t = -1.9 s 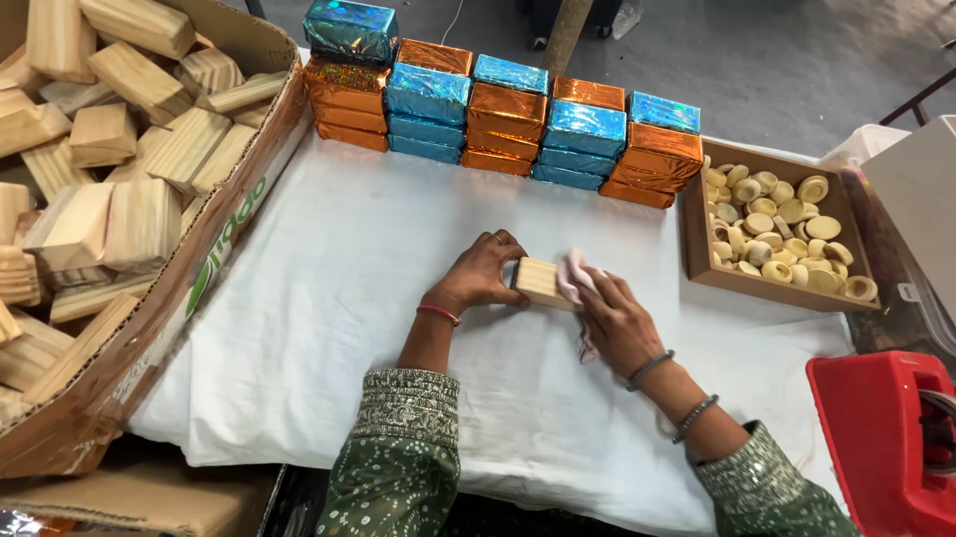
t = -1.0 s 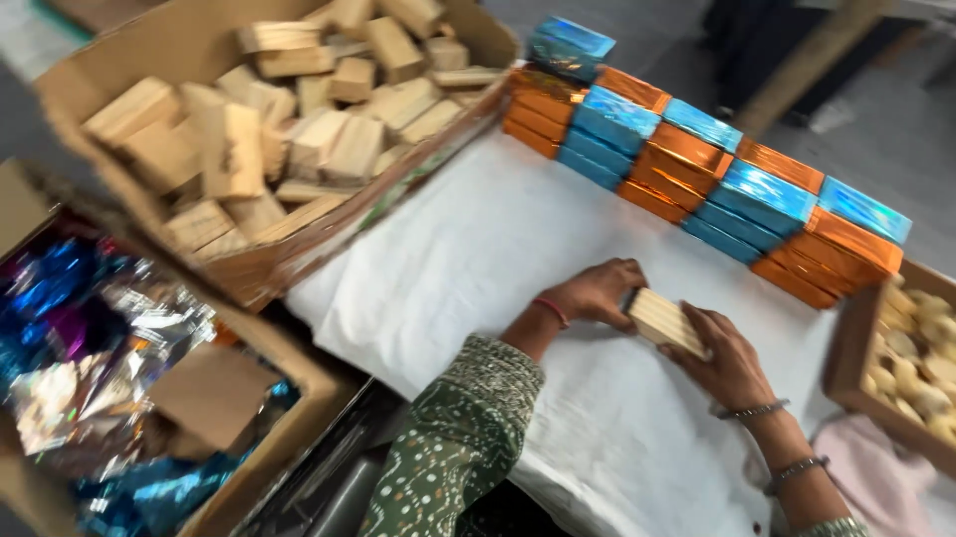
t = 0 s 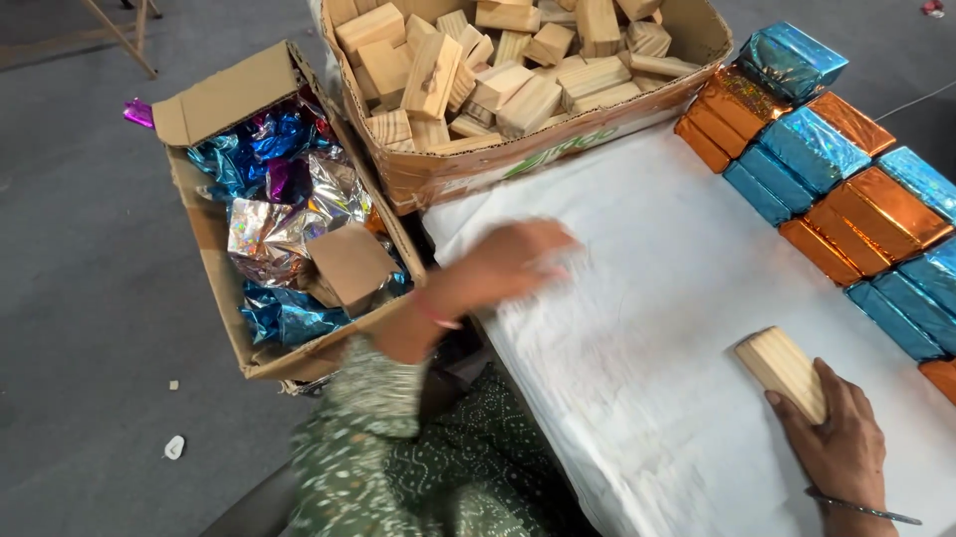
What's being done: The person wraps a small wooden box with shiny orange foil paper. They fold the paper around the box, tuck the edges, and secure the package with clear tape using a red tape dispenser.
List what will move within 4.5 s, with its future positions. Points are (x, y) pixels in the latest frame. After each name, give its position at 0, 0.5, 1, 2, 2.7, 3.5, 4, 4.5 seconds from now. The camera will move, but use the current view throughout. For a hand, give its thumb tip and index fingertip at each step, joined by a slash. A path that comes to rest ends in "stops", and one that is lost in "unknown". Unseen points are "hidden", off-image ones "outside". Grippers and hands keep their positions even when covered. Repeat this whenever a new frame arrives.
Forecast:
small wooden box: (786, 373) (782, 377) (788, 380) (784, 384) (813, 392) (857, 397) stops
orange and silver foil sheet: (332, 201) (331, 205) (320, 222) (620, 246) (676, 363) (655, 384) (672, 388) (671, 402)
left hand: (567, 278)/(578, 245) (322, 197)/(321, 160) (329, 184)/(325, 173) (618, 176)/(610, 173) (736, 287)/(732, 281) (747, 331)/(740, 324) (769, 360)/(767, 348) (761, 366)/(784, 349)
right hand: (771, 398)/(820, 364) (776, 407)/(823, 369) (779, 409)/(831, 372) (772, 411)/(820, 374) (803, 419)/(858, 388) (863, 422)/(907, 391) (788, 402)/(818, 371) (775, 396)/(765, 395)

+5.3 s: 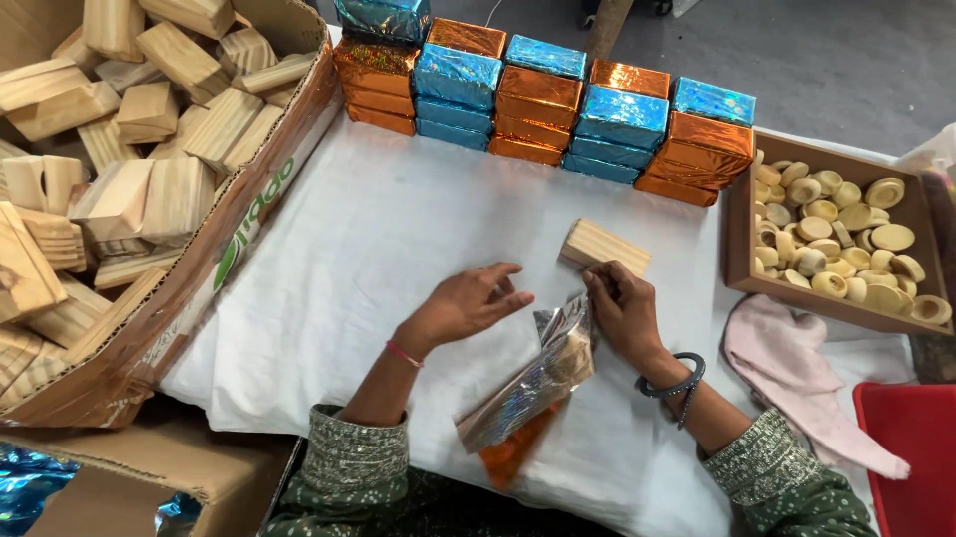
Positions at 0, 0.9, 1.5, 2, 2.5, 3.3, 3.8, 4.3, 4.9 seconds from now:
orange and silver foil sheet: (538, 380) (561, 357) (537, 347) (525, 336) (569, 314) (548, 319) stops
left hand: (532, 297)/(517, 274) (522, 269)/(527, 243) (511, 259)/(517, 232) (515, 261)/(522, 229) (510, 272)/(513, 241) (486, 270)/(494, 242) (530, 312)/(525, 307) (535, 319)/(532, 315) (517, 347)/(504, 336)
right hand: (585, 275)/(589, 279) (574, 296)/(566, 269) (578, 284)/(555, 289) (564, 301)/(550, 302) (611, 263)/(606, 268) (556, 329)/(562, 262) (560, 319)/(565, 266) (564, 315)/(562, 271) (579, 305)/(580, 264)

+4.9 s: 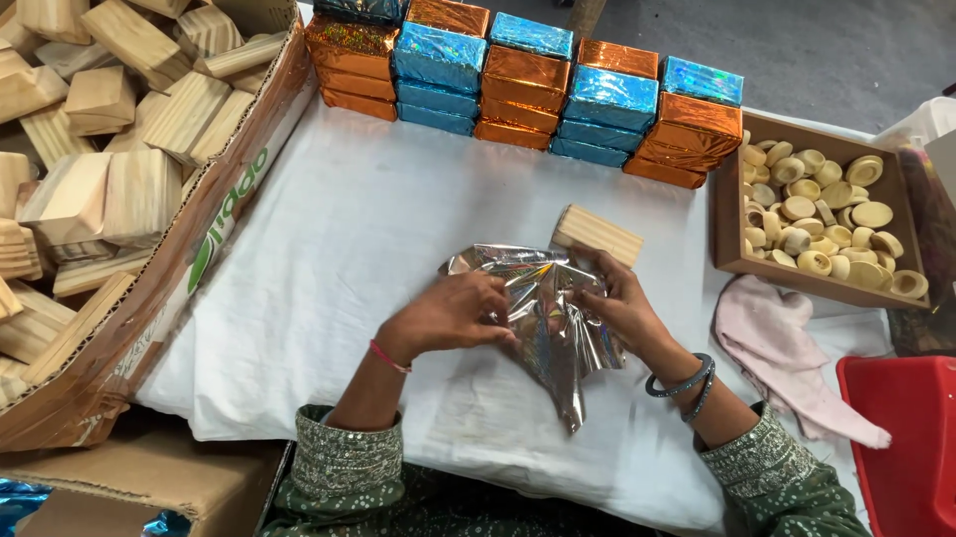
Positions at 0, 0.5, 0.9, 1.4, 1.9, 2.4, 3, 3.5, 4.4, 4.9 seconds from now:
small wooden box: (597, 236) (597, 236) (597, 236) (597, 236) (597, 236) (597, 236) (596, 241) (602, 242) (551, 273) (537, 283)
orange and silver foil sheet: (545, 313) (529, 321) (536, 332) (536, 319) (519, 309) (517, 303) (540, 313) (537, 310) (528, 321) (524, 320)
left hand: (513, 338)/(498, 328) (425, 275)/(407, 291) (520, 268)/(532, 224) (499, 257)/(512, 230) (491, 255)/(491, 242) (462, 212)/(465, 182) (544, 308)/(529, 246) (544, 305)/(531, 245) (542, 307)/(526, 241) (484, 262)/(494, 255)
right hand: (573, 293)/(572, 250) (563, 308)/(554, 259) (556, 304)/(552, 250) (605, 296)/(601, 264) (547, 334)/(536, 287) (548, 330)/(538, 285) (607, 272)/(612, 242) (612, 263)/(628, 236) (559, 295)/(576, 264) (550, 308)/(562, 280)

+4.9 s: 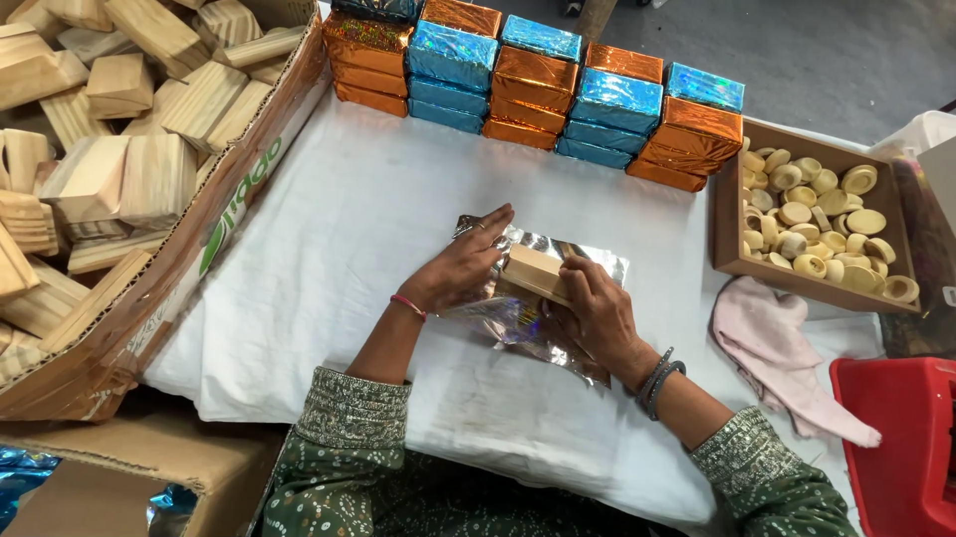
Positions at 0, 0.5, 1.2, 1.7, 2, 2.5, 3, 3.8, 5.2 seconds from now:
small wooden box: (541, 276) (537, 279) (534, 277) (541, 289) (544, 289) (538, 293) (539, 291) (539, 291) (553, 301)
orange and silver foil sheet: (526, 313) (528, 318) (528, 318) (528, 318) (551, 324) (547, 330) (550, 328) (539, 315) (562, 329)
left hand: (488, 256)/(497, 250) (525, 293)/(520, 245) (502, 303)/(521, 231) (521, 260)/(519, 226) (526, 319)/(526, 251) (510, 314)/(516, 264) (531, 258)/(531, 214) (481, 253)/(494, 253) (522, 307)/(533, 279)
right hand: (552, 301)/(565, 274) (536, 318)/(557, 254) (544, 310)/(553, 256) (603, 270)/(621, 238) (593, 281)/(607, 251) (593, 279)/(595, 269) (597, 274)/(593, 266) (604, 295)/(599, 286) (593, 312)/(586, 278)

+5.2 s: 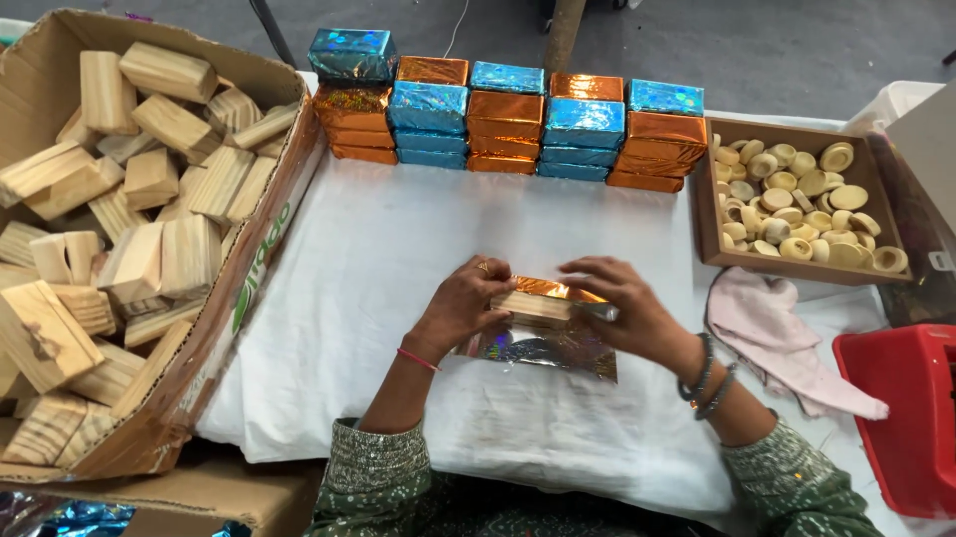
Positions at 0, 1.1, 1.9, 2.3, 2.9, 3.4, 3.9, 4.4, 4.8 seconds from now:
orange and silver foil sheet: (538, 334) (493, 316) (520, 320) (520, 316) (517, 321) (523, 323) (528, 306) (522, 316) (521, 316)
left hand: (508, 316)/(514, 288) (439, 267)/(443, 266) (515, 298)/(513, 286) (516, 295)/(513, 285) (516, 295)/(512, 285) (513, 295)/(510, 285) (514, 298)/(511, 286) (522, 315)/(509, 284) (522, 311)/(508, 286)
right hand: (570, 314)/(558, 283) (542, 327)/(534, 295) (541, 345)/(533, 295) (537, 365)/(527, 340) (543, 374)/(526, 347) (564, 358)/(546, 332) (549, 329)/(553, 319) (545, 370)/(537, 340) (550, 361)/(533, 341)

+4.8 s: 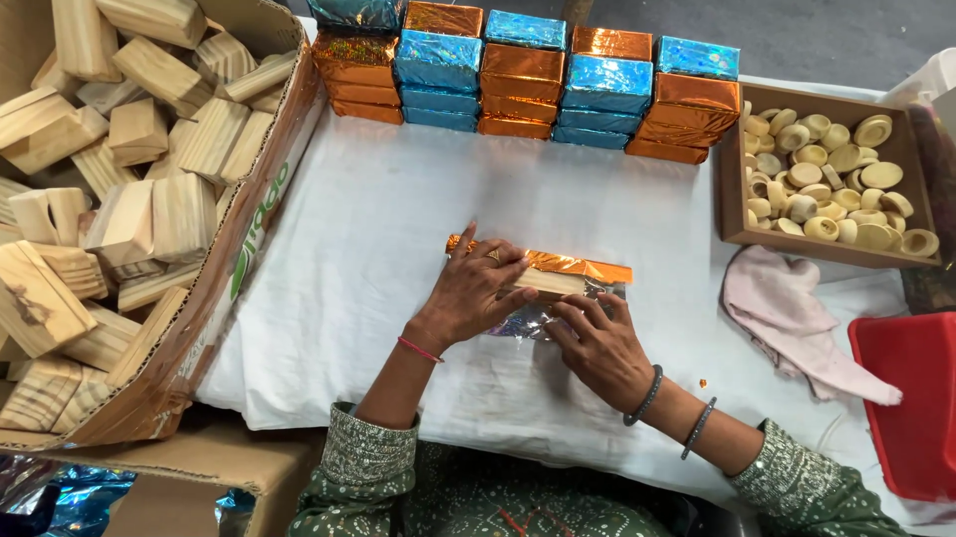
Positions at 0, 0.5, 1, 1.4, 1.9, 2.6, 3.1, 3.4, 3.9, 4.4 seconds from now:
orange and silver foil sheet: (538, 301) (538, 302) (538, 284) (541, 280) (541, 278) (544, 277) (556, 279) (558, 279) (547, 275) (535, 276)
left hand: (539, 296)/(524, 267) (538, 293)/(525, 263) (542, 334)/(526, 264) (522, 284)/(526, 270) (523, 276)/(526, 277) stops
right hand: (564, 346)/(548, 325) (551, 343)/(546, 329) (556, 296)/(561, 289) (563, 281)/(565, 278) (557, 283)/(567, 283) (562, 299)/(565, 268) (607, 287)/(600, 241) (614, 290)/(610, 287) (569, 289)/(574, 270) (537, 262)/(547, 242)

